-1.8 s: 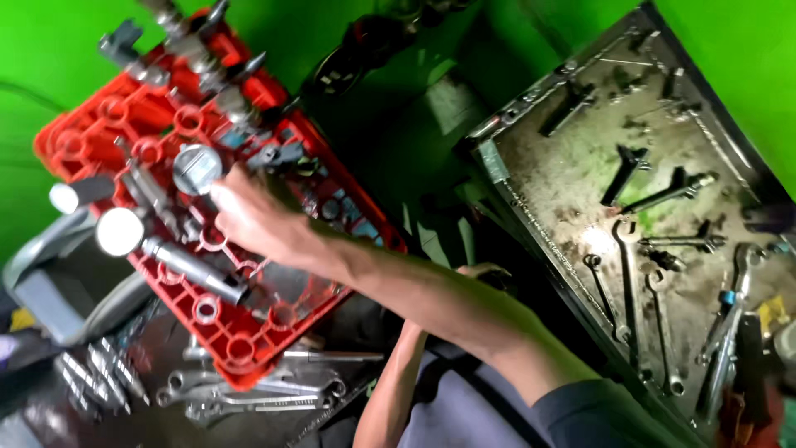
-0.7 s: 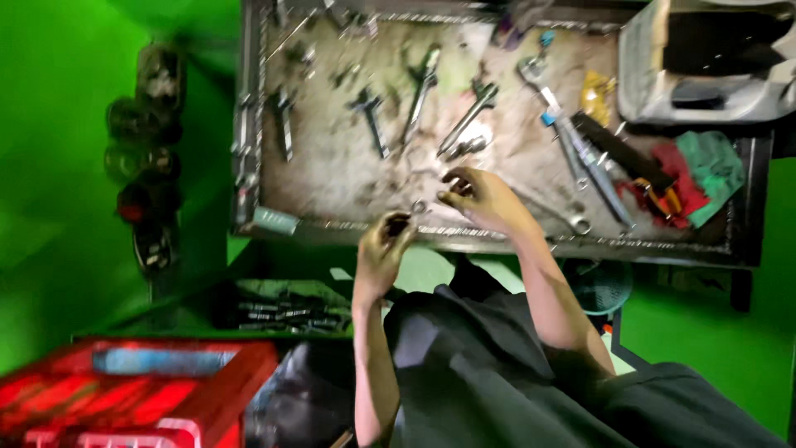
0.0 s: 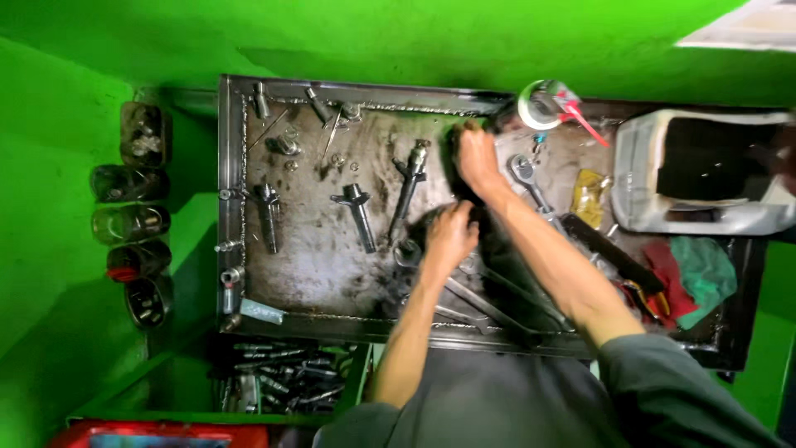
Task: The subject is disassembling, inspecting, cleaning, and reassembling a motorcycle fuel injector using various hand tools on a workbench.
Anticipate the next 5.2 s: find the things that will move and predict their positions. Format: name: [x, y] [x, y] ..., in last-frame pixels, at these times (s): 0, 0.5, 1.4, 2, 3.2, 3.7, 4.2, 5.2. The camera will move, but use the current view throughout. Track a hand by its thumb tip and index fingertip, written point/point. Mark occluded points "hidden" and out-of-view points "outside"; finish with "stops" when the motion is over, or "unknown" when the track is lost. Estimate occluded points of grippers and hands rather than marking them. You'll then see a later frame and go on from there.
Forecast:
short cylindrical metal injector cap (solenoid): [451, 232] [451, 232] [451, 232] [451, 232] [451, 232] [451, 232] [451, 234] [543, 293]
tiny metal spring with shim: hidden hidden [520, 259] [563, 271] [564, 276] [550, 272] [558, 264] [567, 306]
left hand: [475, 223]/[472, 206] [460, 226]/[462, 212] [525, 264]/[522, 262] [559, 272]/[558, 266] [562, 274]/[556, 272] [545, 279]/[541, 270] [461, 245]/[450, 226] [539, 306]/[541, 279]
right hand: [470, 145]/[463, 148] [457, 147]/[457, 125] [523, 254]/[519, 251] [562, 279]/[567, 269] [569, 281]/[573, 277] [554, 277]/[557, 267] [549, 274]/[552, 262] [565, 312]/[568, 304]

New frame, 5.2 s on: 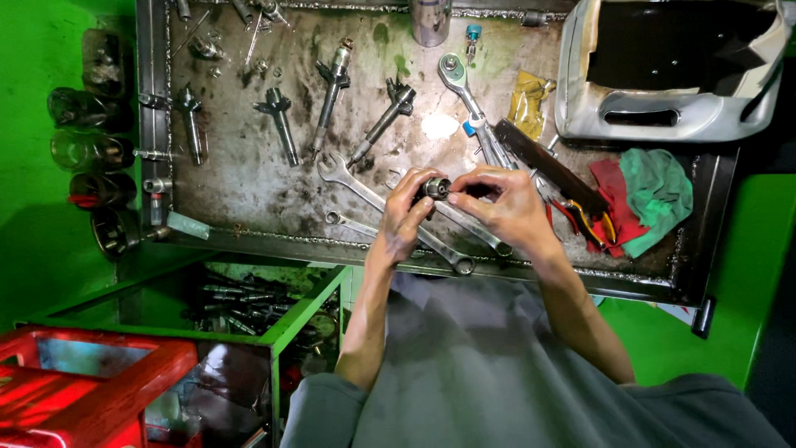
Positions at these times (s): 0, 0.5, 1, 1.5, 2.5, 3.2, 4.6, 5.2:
steel fuel injector body with side inlet: [383, 123] [383, 123] [383, 123] [383, 123] [433, 147] [448, 179] [441, 208] [458, 202]
short cylindrical metal injector cap (solenoid): [435, 188] [442, 192] [444, 184] [450, 171] [491, 149] [472, 177] [485, 207] [480, 195]
left hand: [429, 201]/[441, 179] [438, 202]/[448, 179] [444, 197]/[447, 173] [451, 191]/[442, 155] [444, 160]/[445, 144] [462, 189]/[458, 173] [456, 208]/[468, 197] [471, 224]/[469, 198]
right hand: [447, 200]/[451, 191] [456, 203]/[458, 195] [453, 190]/[456, 175] [445, 183]/[453, 154] [475, 151]/[487, 149] [486, 185]/[483, 165] [477, 216]/[491, 208] [482, 216]/[491, 191]

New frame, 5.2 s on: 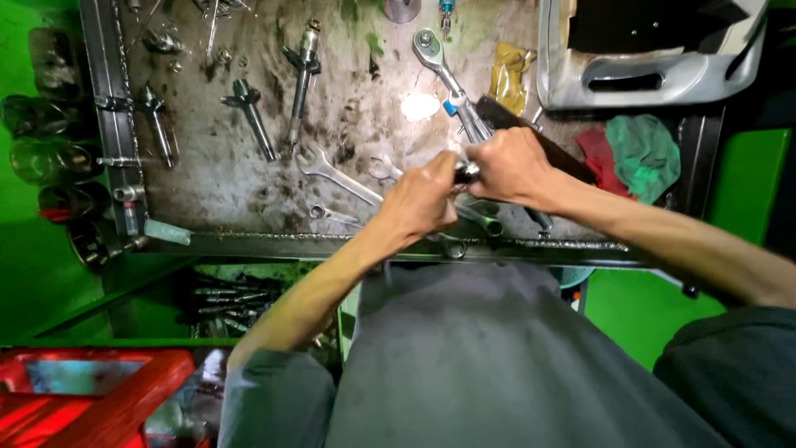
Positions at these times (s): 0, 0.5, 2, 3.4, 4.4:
steel fuel injector body with side inlet: [445, 180] [444, 172] [419, 169] [439, 160] [434, 178]
short cylindrical metal injector cap (solenoid): [468, 171] [468, 172] [468, 166] [470, 154] [466, 172]
left hand: [461, 202]/[456, 176] [459, 179]/[445, 178] [441, 174]/[453, 161] [463, 152]/[460, 177] [456, 167]/[447, 186]
right hand: [472, 192]/[479, 166] [474, 166]/[473, 153] [479, 180]/[479, 174] [458, 132]/[479, 142] [470, 168]/[470, 152]

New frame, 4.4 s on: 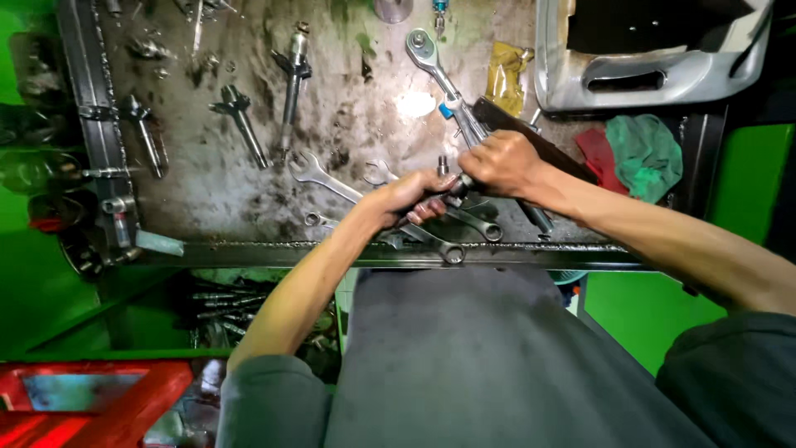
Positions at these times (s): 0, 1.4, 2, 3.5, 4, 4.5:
steel fuel injector body with side inlet: [434, 192] [433, 167] [412, 186] [408, 182] [420, 182] [409, 170]
short cylindrical metal injector cap (solenoid): [465, 182] [459, 159] [464, 181] [454, 180] [447, 171] [431, 165]
left hand: [456, 178]/[447, 198] [454, 158]/[450, 167] [428, 190]/[455, 159] [424, 185]/[444, 168] [422, 190]/[436, 166] [432, 178]/[427, 169]
right hand: [470, 178]/[469, 162] [467, 149]/[473, 150] [471, 188]/[471, 188] [460, 183]/[466, 180] [453, 181]/[448, 175] [434, 162]/[438, 160]

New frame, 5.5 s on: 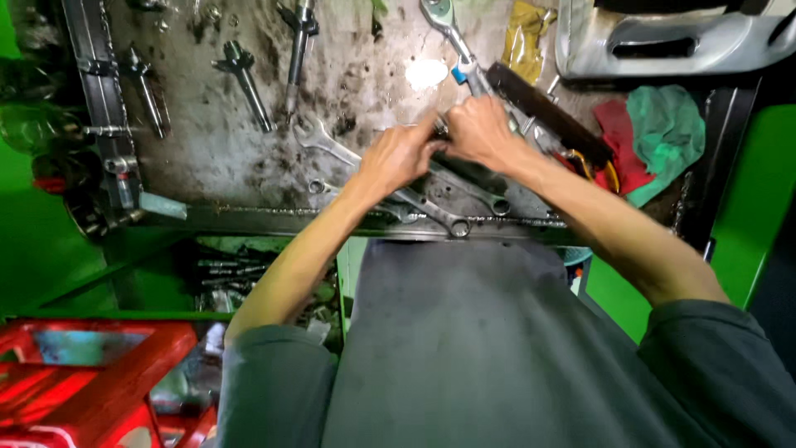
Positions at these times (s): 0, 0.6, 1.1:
steel fuel injector body with side inlet: [425, 137] [405, 160] [402, 163]
short cylindrical metal injector cap (solenoid): [443, 127] [458, 149] [456, 155]
left hand: [439, 156]/[440, 121] [426, 178]/[447, 137] [433, 171]/[446, 140]
right hand: [449, 139]/[456, 133] [457, 162]/[465, 152] [455, 172]/[464, 159]

